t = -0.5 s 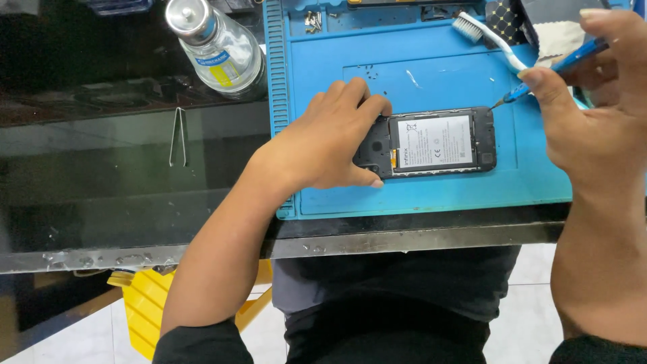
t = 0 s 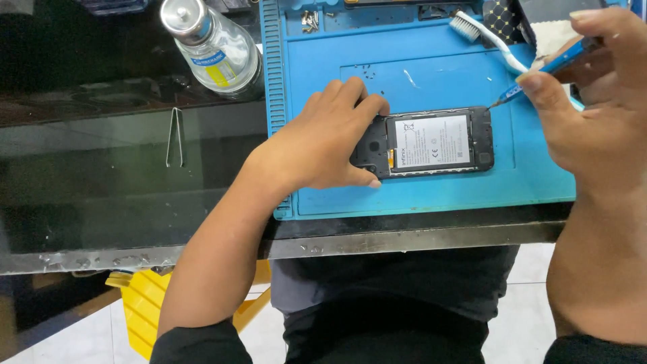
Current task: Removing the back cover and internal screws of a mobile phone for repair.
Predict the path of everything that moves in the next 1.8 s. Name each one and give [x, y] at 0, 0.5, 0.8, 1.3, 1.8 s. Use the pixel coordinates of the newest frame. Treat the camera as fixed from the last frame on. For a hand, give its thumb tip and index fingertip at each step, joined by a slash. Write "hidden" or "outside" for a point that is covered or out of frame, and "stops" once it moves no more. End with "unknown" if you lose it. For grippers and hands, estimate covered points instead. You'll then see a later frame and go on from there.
right hand: [523, 78]/[573, 23] [532, 66]/[581, 18] [544, 60]/[582, 11] [541, 57]/[589, 7] [522, 72]/[581, 11]

